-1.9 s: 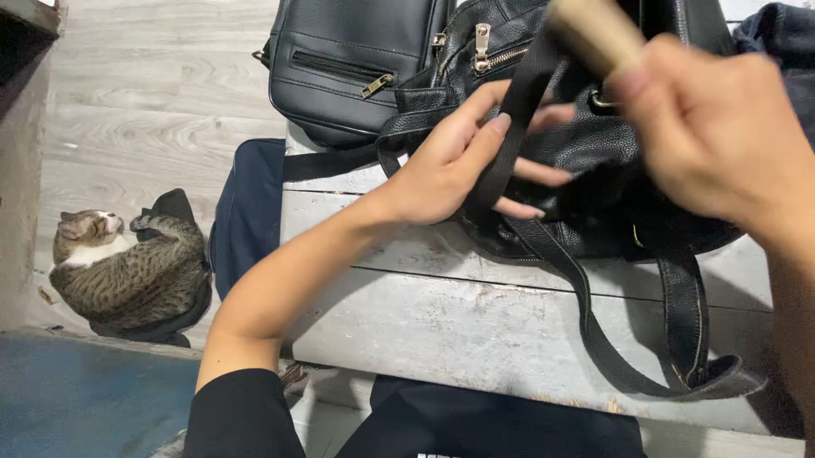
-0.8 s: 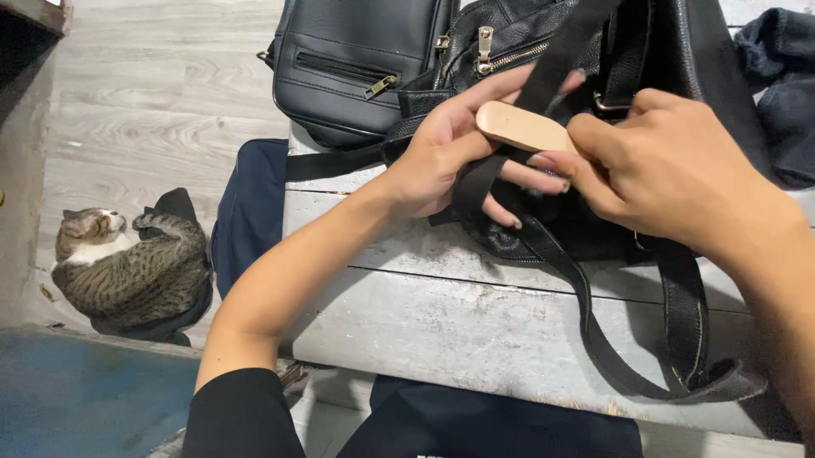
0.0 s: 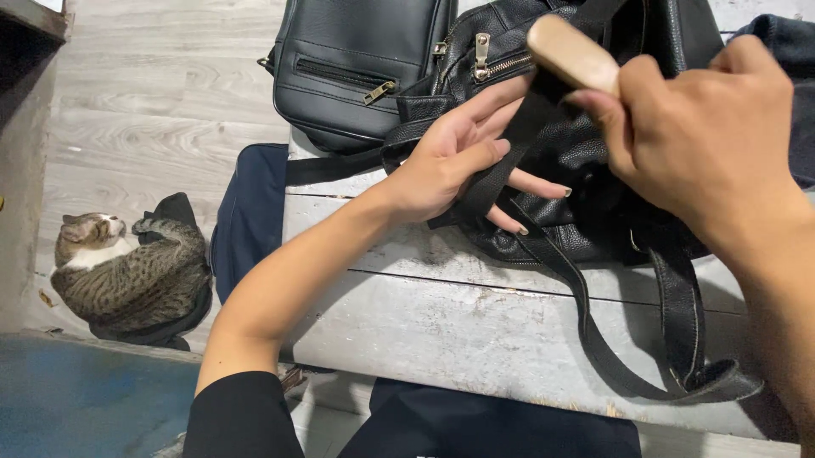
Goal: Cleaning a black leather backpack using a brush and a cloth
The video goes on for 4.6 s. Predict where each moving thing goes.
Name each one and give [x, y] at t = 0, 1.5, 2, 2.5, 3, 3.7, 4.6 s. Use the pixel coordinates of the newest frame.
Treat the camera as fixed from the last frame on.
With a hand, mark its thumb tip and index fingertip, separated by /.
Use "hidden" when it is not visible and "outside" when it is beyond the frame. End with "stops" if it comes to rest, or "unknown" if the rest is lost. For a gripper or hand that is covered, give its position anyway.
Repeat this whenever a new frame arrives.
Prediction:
wooden brush with black bristles: [601, 73] [578, 110] [601, 82] [568, 134] [711, 43] [559, 130] [578, 110]
black leather backpack: [586, 140] [584, 153] [588, 141] [591, 106] [588, 131] [592, 96] [601, 83]
left hand: [514, 144]/[540, 76] [517, 147]/[535, 80] [516, 143]/[534, 76] [519, 145]/[545, 86] [549, 225]/[547, 182] [499, 135]/[516, 71] [509, 153]/[528, 81]
right hand: [583, 88]/[652, 108] [574, 129]/[633, 136] [597, 96]/[661, 109] [576, 159]/[613, 154] [600, 71]/[682, 85] [564, 147]/[611, 146] [579, 135]/[629, 135]

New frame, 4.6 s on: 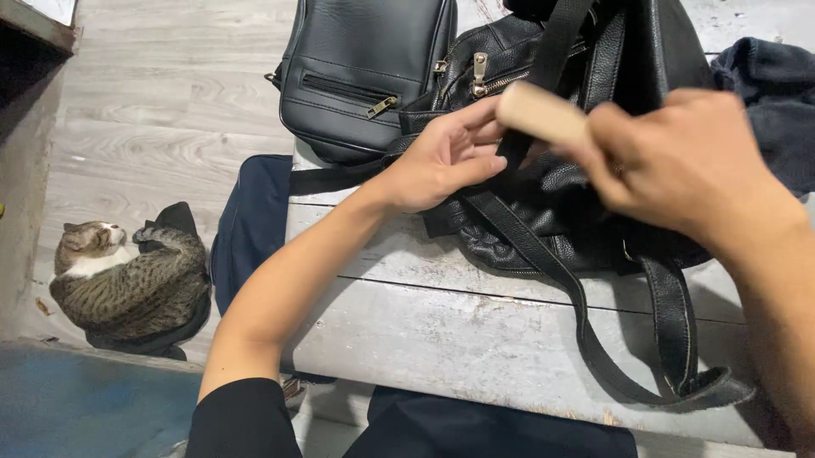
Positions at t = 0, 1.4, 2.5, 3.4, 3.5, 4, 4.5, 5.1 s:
wooden brush with black bristles: [572, 125] [559, 145] [549, 163] [559, 146] [547, 173] [539, 167] [566, 98] [533, 152]
black leather backpack: [592, 99] [591, 109] [581, 131] [579, 117] [576, 135] [566, 131] [567, 141] [560, 116]
left hand: [507, 164]/[524, 97] [508, 167]/[529, 94] [502, 184]/[537, 102] [501, 149]/[523, 97] [503, 129]/[537, 106] [502, 117]/[521, 118] [509, 144]/[518, 143] [480, 109]/[510, 110]
right hand: [573, 148]/[620, 148] [567, 156]/[611, 163] [559, 182]/[606, 177] [569, 152]/[616, 161] [551, 195]/[601, 181] [552, 175]/[599, 173] [539, 161]/[548, 125] [528, 176]/[579, 166]

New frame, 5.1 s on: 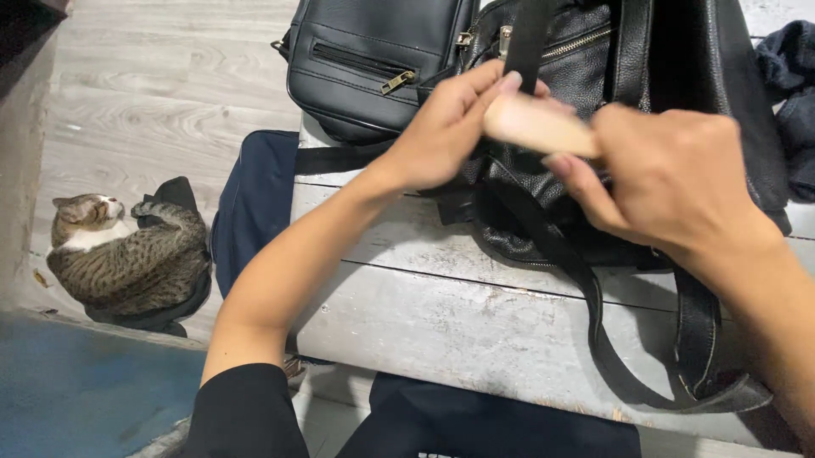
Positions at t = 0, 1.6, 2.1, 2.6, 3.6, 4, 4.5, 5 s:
wooden brush with black bristles: [569, 135] [521, 270] [524, 315] stops
dark navy cloth: [790, 99] [790, 99] [790, 99] [659, 108] [500, 119] [501, 120] [536, 85] [700, 55]
black leather backpack: [605, 95] [624, 127] [624, 132] [615, 127] [620, 111] [626, 102] [636, 83] [613, 138]
left hand: [515, 83]/[546, 87] [511, 67]/[542, 81] [509, 69]/[539, 84] [519, 79]/[547, 58] [497, 53]/[567, 88] [504, 60]/[556, 59] [515, 92]/[554, 96] [558, 139]/[568, 141]
right hand: [557, 162]/[613, 152] [552, 272]/[578, 256] unknown

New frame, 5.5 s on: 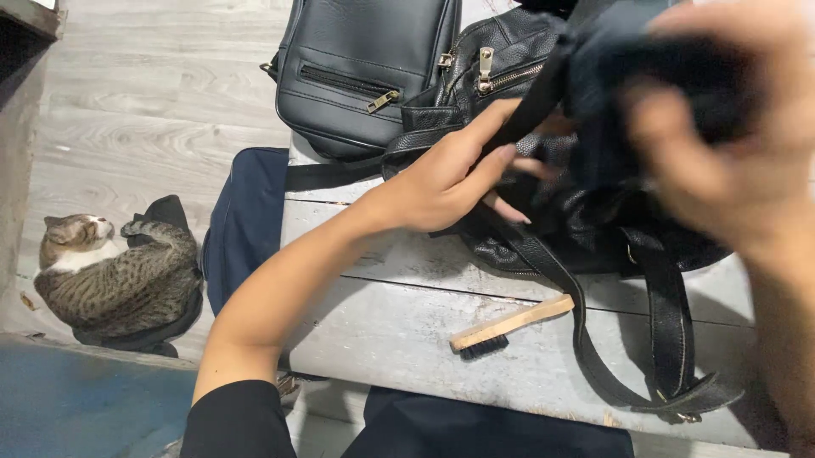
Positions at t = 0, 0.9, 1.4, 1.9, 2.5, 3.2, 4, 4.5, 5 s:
dark navy cloth: [637, 83] [522, 162] [575, 98] [536, 109] [513, 138] [570, 110] [625, 109] [611, 117] [617, 146]
black leather backpack: [579, 178] [599, 111] [575, 157] [545, 171] [598, 98] [557, 166] [563, 162] [562, 166] [556, 174]
left hand: [516, 150]/[543, 105] [501, 202]/[535, 96] [499, 179]/[525, 102] [501, 170]/[520, 98] [488, 169]/[526, 87] [494, 172]/[526, 94] [490, 170]/[536, 95] [489, 173]/[538, 99] [493, 166]/[546, 137]
right hand: [643, 93]/[645, 67] [547, 198]/[505, 174] [586, 95]/[563, 78] [567, 139]/[530, 114] [541, 155]/[511, 130] [580, 122]/[561, 90] [609, 91]/[625, 73] [578, 116]/[589, 89] [619, 117]/[616, 94]

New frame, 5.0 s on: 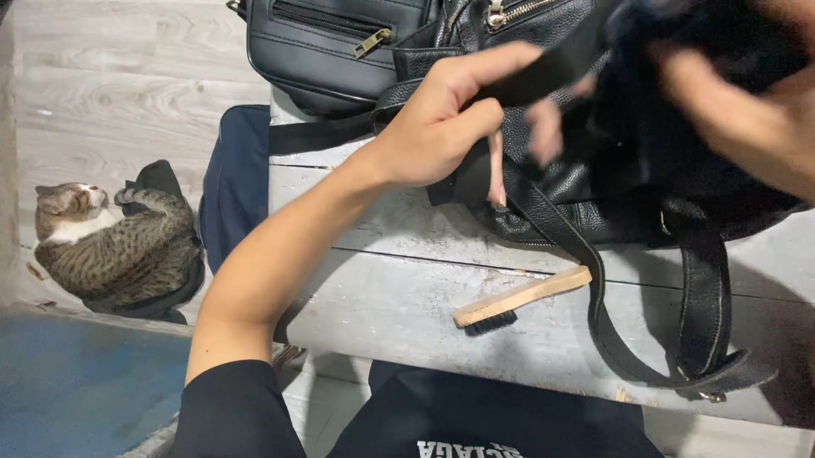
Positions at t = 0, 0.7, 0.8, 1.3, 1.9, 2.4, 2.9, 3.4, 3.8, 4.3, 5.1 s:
dark navy cloth: [662, 89] [607, 92] [612, 82] [612, 91] [553, 118] [582, 95] [610, 81] [612, 75] [618, 82] [606, 84] [625, 74]
black leather backpack: [586, 127] [574, 144] [574, 146] [580, 138] [565, 193] [579, 168] [588, 141] [591, 136] [596, 136] [595, 140] [597, 129]
left hand: [506, 119]/[576, 79] [517, 152]/[562, 111] [511, 145]/[563, 104] [505, 130]/[570, 91] [514, 124]/[570, 76] [507, 123]/[564, 69] [502, 126]/[568, 67] [498, 132]/[576, 69] [501, 129]/[571, 65] [502, 128]/[568, 65] [499, 129]/[574, 62]
right hand: [668, 50]/[667, 19] [605, 78]/[605, 42] [615, 65]/[621, 32] [597, 92]/[596, 54] [565, 133]/[554, 87] [585, 99]/[583, 64] [611, 82]/[608, 45] [619, 76]/[619, 47] [611, 82]/[618, 48] [607, 84]/[611, 51] [621, 75]/[630, 39]

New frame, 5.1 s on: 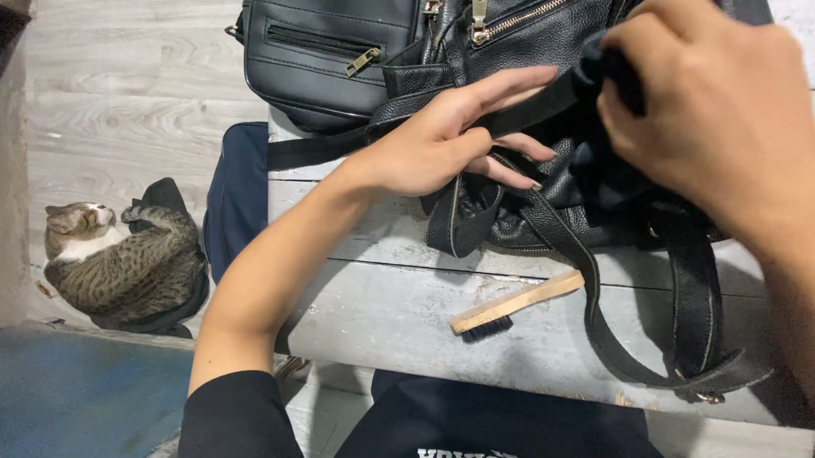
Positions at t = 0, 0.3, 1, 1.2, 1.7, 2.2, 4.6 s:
dark navy cloth: [601, 87] [567, 112] [569, 102] [574, 99] [661, 77] [568, 109] outside
black leather backpack: [576, 140] [565, 167] [561, 172] [567, 163] [585, 139] [565, 165] [611, 109]
left hand: [483, 142]/[551, 77] [485, 143]/[545, 81] [476, 149]/[547, 73] [475, 153]/[546, 68] [475, 168]/[563, 91] [521, 148]/[551, 91] [493, 171]/[556, 123]
right hand: [597, 87]/[604, 54] [566, 120]/[567, 80] [569, 119]/[575, 82] [576, 112]/[578, 78] [659, 61]/[683, 19] [569, 124]/[571, 90] [666, 193]/[636, 129]

